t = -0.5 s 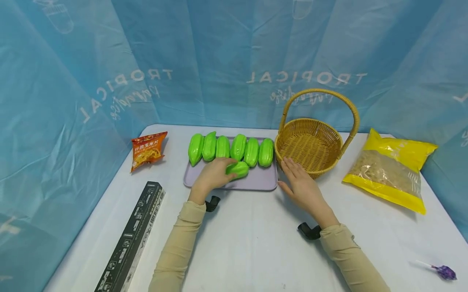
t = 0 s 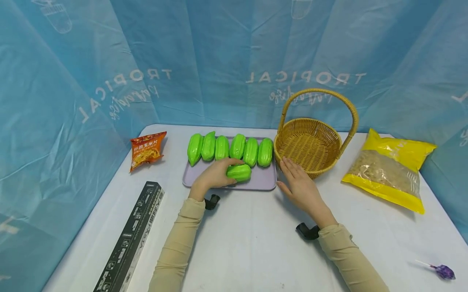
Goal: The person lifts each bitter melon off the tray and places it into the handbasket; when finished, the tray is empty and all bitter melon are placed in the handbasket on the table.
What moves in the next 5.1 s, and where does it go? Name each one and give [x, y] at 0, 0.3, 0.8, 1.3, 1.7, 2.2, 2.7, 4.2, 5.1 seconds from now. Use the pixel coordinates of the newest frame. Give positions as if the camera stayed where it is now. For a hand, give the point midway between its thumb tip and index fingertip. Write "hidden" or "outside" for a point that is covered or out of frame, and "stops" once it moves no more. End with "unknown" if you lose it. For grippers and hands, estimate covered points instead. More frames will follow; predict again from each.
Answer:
green bitter melon: [236, 173] [240, 160] [266, 142] [289, 134] [293, 132] [305, 133] [319, 149] stops
left hand: [236, 171] [238, 159] [264, 141] [289, 127] [291, 122] [301, 123] [305, 123] [260, 133] [263, 143]

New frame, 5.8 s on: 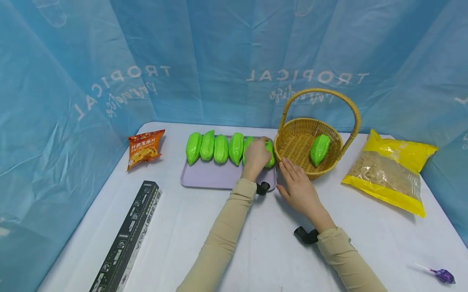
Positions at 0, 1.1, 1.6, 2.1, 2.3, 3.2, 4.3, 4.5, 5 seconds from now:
green bitter melon: [268, 153] [268, 152] [263, 143] [269, 127] [270, 124] [302, 122] [309, 137] [307, 143] [305, 144]
left hand: [262, 145] [264, 152] [255, 140] [259, 126] [261, 124] [292, 117] [301, 135] [303, 138] [317, 129]

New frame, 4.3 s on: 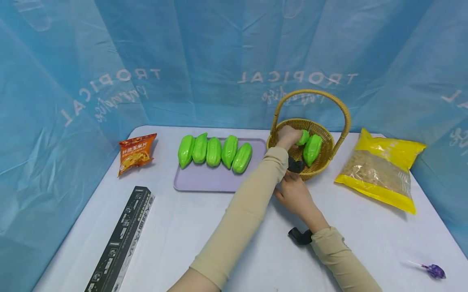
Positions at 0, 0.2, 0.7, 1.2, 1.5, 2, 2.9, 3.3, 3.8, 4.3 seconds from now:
green bitter melon: [242, 157] [242, 157] [242, 157] [242, 157] [242, 157] [242, 157] [251, 164] [250, 163] [252, 148] [271, 144]
left hand: [292, 136] [295, 138] [308, 130] [292, 120] [269, 119] [246, 135] [247, 151] [244, 148] [246, 134] [267, 129]

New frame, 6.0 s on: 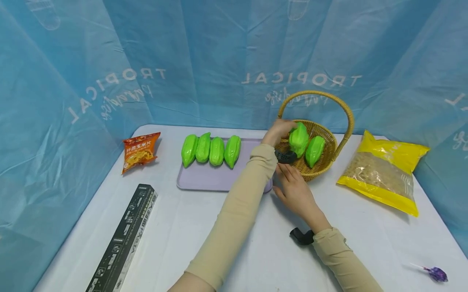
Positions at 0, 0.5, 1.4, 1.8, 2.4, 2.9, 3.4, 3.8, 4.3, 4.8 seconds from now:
green bitter melon: [298, 140] [325, 147] stops
green bitter melon: [233, 151] [233, 151] [233, 151] [233, 151] [233, 151] [233, 151] [239, 153] [244, 156] [244, 158] [244, 153]
left hand: [289, 124] [299, 124] [284, 114] [261, 112] [231, 122] [229, 129] [234, 136] [237, 143] [238, 145] [237, 139]

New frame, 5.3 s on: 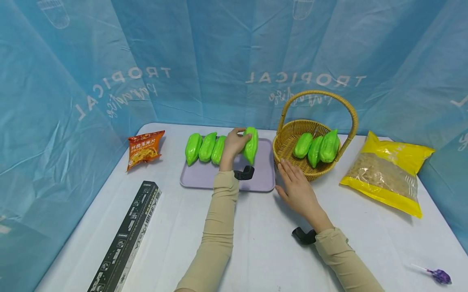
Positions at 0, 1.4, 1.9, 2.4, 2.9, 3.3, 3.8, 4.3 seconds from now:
green bitter melon: [250, 144] [299, 136] [304, 135] [308, 135] [311, 135] [313, 142] [308, 150] [308, 150]
left hand: [243, 131] [295, 120] [302, 118] [307, 117] [309, 122] [312, 124] [310, 128] [307, 115]

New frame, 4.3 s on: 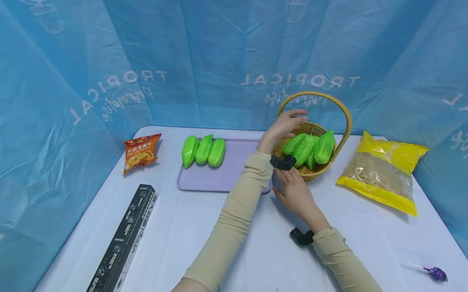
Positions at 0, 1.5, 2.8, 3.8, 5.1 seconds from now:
green bitter melon: [216, 152] hidden [232, 157] [236, 156] [253, 137]
left hand: [302, 116] [224, 124] [221, 143] [231, 146] [246, 127]

